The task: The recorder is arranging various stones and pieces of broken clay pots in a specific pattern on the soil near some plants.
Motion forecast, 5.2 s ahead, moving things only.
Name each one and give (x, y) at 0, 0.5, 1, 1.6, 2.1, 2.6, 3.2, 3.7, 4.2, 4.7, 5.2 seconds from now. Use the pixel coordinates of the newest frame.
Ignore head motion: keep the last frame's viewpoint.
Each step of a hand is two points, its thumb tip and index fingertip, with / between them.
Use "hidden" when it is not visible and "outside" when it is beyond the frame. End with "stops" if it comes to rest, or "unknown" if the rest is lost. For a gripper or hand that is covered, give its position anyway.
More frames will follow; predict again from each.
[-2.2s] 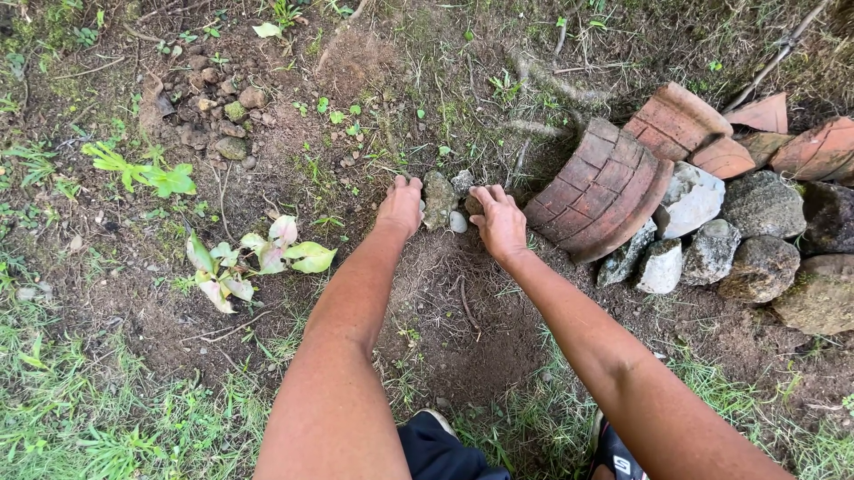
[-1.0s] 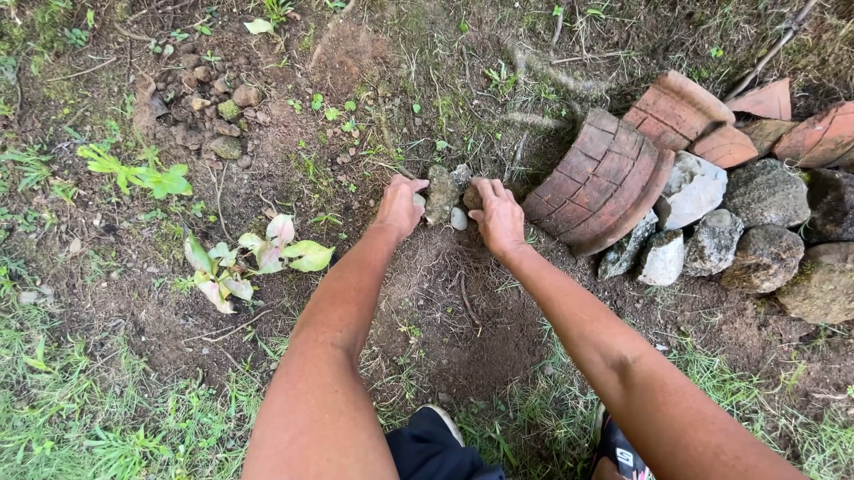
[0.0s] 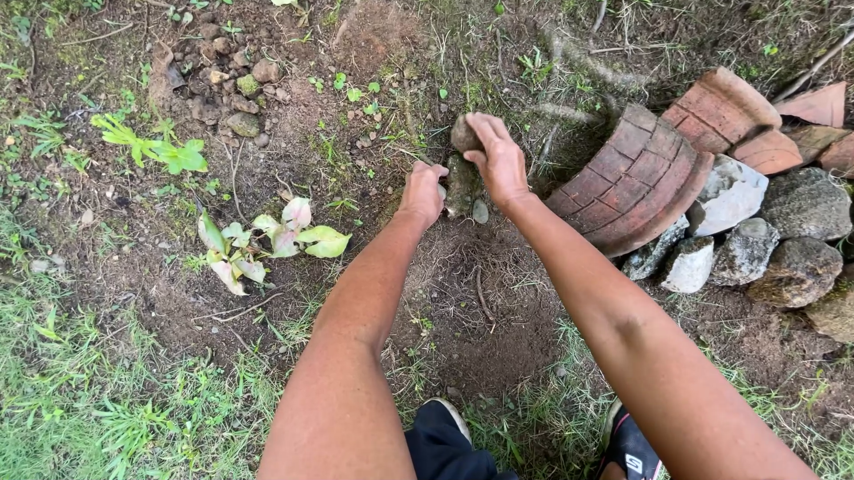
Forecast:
pale smooth triangular stone: (440, 192) (438, 196) (443, 194) (443, 201) (443, 206) (462, 202) (462, 185) stops
round reddish-brown stone: (466, 135) (484, 151) (484, 151) (484, 151) (484, 151) (484, 151) (484, 151) (484, 151) (484, 151) (500, 154) (536, 151)
left hand: (434, 197)/(445, 175) (430, 198)/(434, 171) (428, 193)/(437, 163) (441, 210)/(444, 189) (421, 224)/(429, 198) (449, 219)/(448, 185) (507, 208)/(462, 175) (497, 214)/(463, 181) (499, 212)/(469, 180) (500, 213)/(469, 179) (510, 198)/(475, 176)
right hand: (468, 151)/(471, 109) (462, 184)/(479, 147) (460, 204)/(493, 167) (528, 145)/(514, 143) (587, 127)/(539, 143) (529, 206)/(521, 179) (523, 182)/(522, 147) (513, 183)/(519, 161) (517, 174)/(524, 134) (508, 170)/(503, 133) (542, 164)/(542, 129)

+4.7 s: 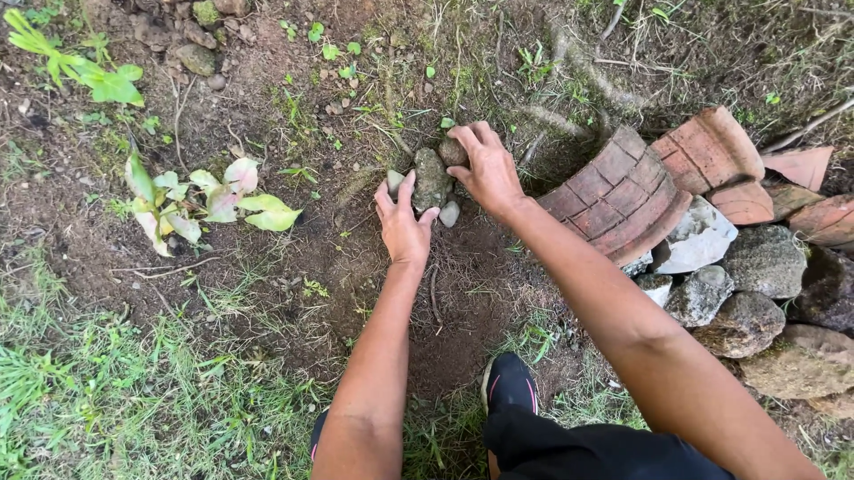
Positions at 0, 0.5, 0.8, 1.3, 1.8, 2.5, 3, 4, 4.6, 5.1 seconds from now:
pale smooth triangular stone: (395, 180) (395, 180) (395, 180) (395, 180) (403, 191) (400, 193) (382, 192) (328, 196) (328, 192) (334, 190)
round reddish-brown stone: (454, 151) (490, 156) (485, 164) (476, 158) (477, 164) (477, 164) (479, 164) (423, 167) (357, 191) (355, 188)
small smooth blue-gray pebble: (450, 213) (450, 213) (450, 213) (450, 213) (450, 213) (467, 232) stops
left hand: (438, 215)/(411, 173) (451, 203)/(417, 171) (445, 202)/(424, 171) (450, 205)/(422, 174) (418, 199)/(389, 173) (415, 202)/(391, 176) (393, 203)/(370, 174) (333, 206)/(308, 184) (321, 208)/(306, 178) (319, 200)/(318, 175)
right hand: (451, 174)/(452, 133) (487, 175)/(494, 137) (474, 178)/(492, 146) (466, 174)/(481, 138) (480, 185)/(488, 175) (474, 220)/(477, 219) (475, 189)/(490, 143) (409, 190)/(415, 146) (343, 214)/(334, 170) (340, 208)/(320, 165)

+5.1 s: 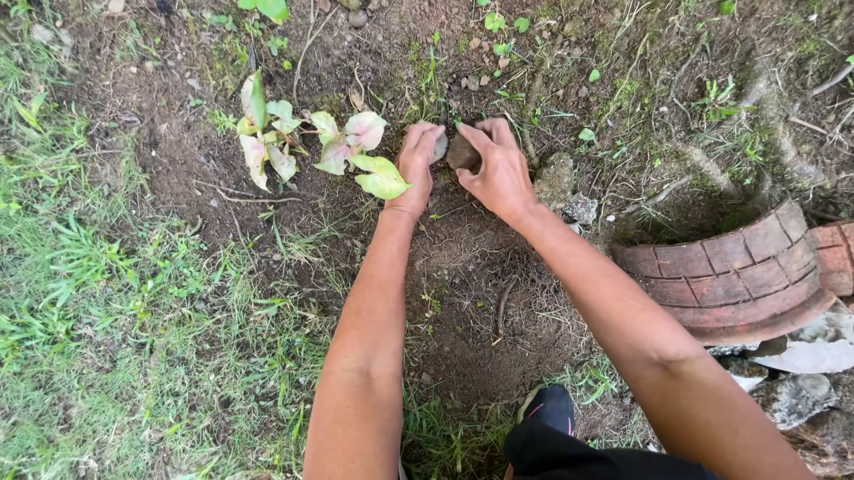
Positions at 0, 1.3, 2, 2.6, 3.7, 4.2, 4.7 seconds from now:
elongated rough mossy stone: (554, 184) (540, 178) (504, 171) (515, 160) stops
small smooth blue-gray pebble: (575, 228) (575, 228) (575, 228) (575, 228) (571, 220) (563, 213) (560, 209)
left hand: (432, 154)/(443, 128) (491, 201)/(481, 174) (487, 192)/(476, 171) (474, 182)/(460, 173) (582, 234)/(579, 199) (571, 225)/(573, 209) (561, 224)/(560, 197)
right hand: (463, 172)/(464, 120) (567, 170)/(577, 148) (519, 168)/(530, 153) (547, 175)/(543, 161) (602, 216)/(620, 203) (603, 207)/(609, 198) (571, 225)/(575, 198)

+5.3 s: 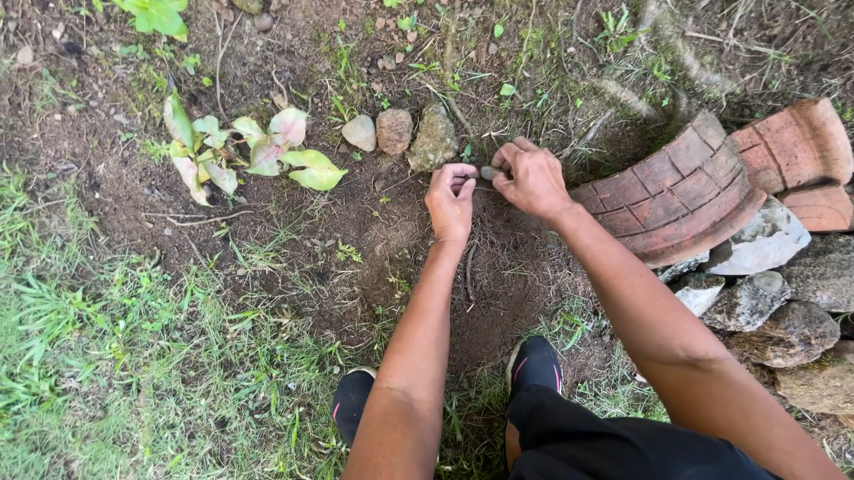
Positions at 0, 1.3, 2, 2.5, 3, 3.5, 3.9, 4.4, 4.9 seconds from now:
small smooth blue-gray pebble: (488, 172) (490, 178) (488, 178) (489, 161) (445, 92) (415, 108) stops
left hand: (473, 180)/(470, 169) (414, 97)/(404, 85) (376, 27)/(361, 15) (424, 145)/(417, 101) (428, 148)/(389, 85) (433, 149)/(399, 93) (431, 152)/(402, 101) stops
right hand: (491, 172)/(502, 167) (485, 190)/(484, 172) (481, 187)/(481, 168) (484, 166)/(481, 158) (438, 95)/(435, 85) (477, 104)/(464, 100) (517, 187)/(528, 152) stops

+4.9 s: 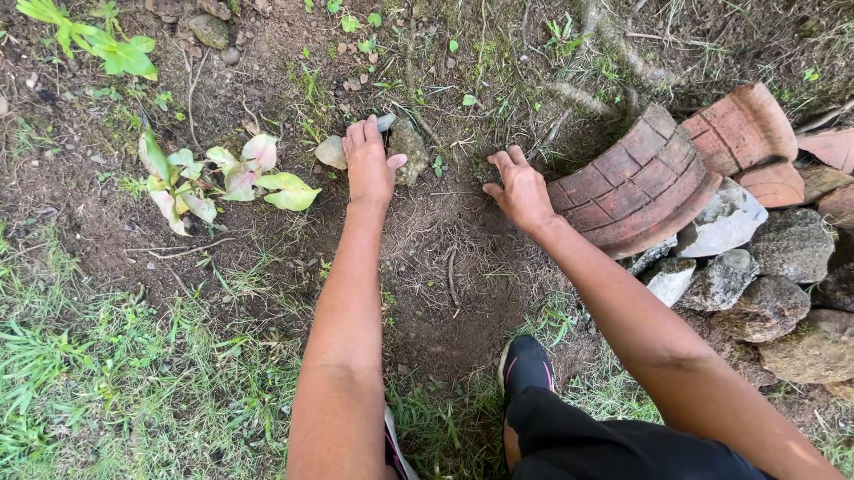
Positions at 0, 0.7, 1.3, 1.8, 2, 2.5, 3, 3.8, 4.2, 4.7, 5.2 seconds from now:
small rough speckled gray stone: (488, 172) (488, 170) (493, 174) (496, 172) (490, 177) (439, 136) (424, 146) (422, 153) (428, 163) (438, 167) (450, 161)
left hand: (402, 161)/(370, 115) (402, 160)/(372, 116) (388, 134)/(378, 119) (381, 129)/(376, 111) (390, 136)/(380, 114) (407, 162)/(382, 116) (402, 161)/(378, 115) (386, 161)/(374, 119) (384, 170)/(375, 129) (383, 165)/(386, 130) (313, 108)/(320, 97)
right hand: (488, 188)/(495, 157) (488, 188)/(494, 157) (488, 189)/(495, 158) (487, 186)/(494, 155) (487, 189)/(497, 161) (448, 133)/(452, 119) (430, 164)/(430, 129) (425, 167)/(428, 137) (427, 176)/(434, 149) (437, 179)/(449, 153) (448, 171)/(459, 146)

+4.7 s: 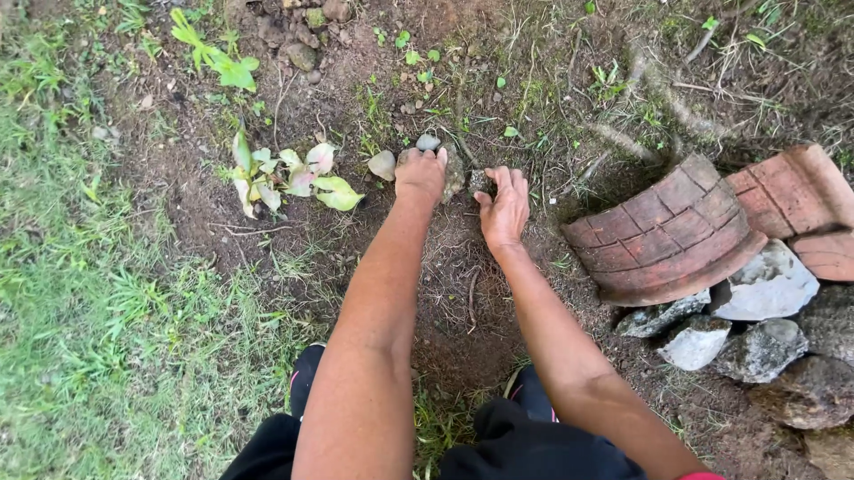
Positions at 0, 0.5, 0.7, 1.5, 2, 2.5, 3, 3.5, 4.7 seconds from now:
small rough speckled gray stone: (479, 183) (492, 180) (494, 173) (489, 152) (411, 112) (408, 111) stops
oval olive-brown stone: (302, 56) (302, 56) (302, 56) (302, 56) (302, 56) (302, 56) (302, 56) (310, 54) (326, 79)
left hand: (434, 178)/(442, 149) (383, 123)/(391, 115) (354, 95)/(372, 89) (347, 90)/(336, 65) (338, 98)/(327, 72) (341, 97)/(331, 71) (337, 96)/(330, 65) (329, 74)/(323, 48) (336, 99)/(337, 72)
right hand: (479, 195)/(491, 173) (490, 190)/(503, 168) (495, 183)/(505, 162) (498, 149)/(498, 146) (422, 106)/(424, 103) (358, 84)/(348, 62) (338, 65)/(314, 32) (323, 70)/(309, 38) (345, 81)/(340, 53)

